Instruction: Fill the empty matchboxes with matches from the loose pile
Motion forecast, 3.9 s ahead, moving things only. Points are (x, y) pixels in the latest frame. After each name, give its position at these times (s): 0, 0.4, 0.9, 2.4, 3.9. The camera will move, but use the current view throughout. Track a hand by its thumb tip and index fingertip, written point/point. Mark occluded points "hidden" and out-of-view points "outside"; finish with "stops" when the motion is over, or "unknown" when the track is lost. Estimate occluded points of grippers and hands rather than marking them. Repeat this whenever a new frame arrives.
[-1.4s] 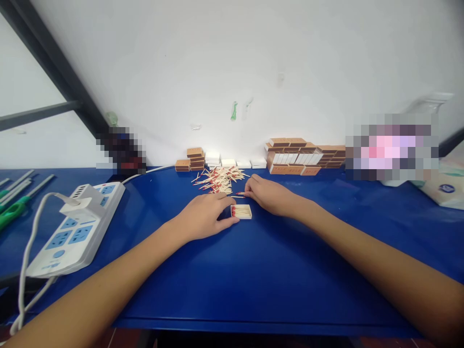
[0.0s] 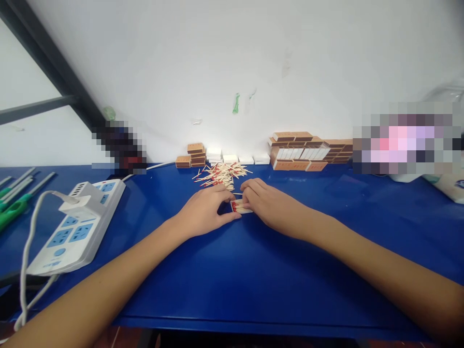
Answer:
right hand: (250, 203)/(245, 207) (245, 203)/(246, 206) (247, 206)/(250, 207) (237, 192)/(240, 192) (251, 180)/(252, 186)

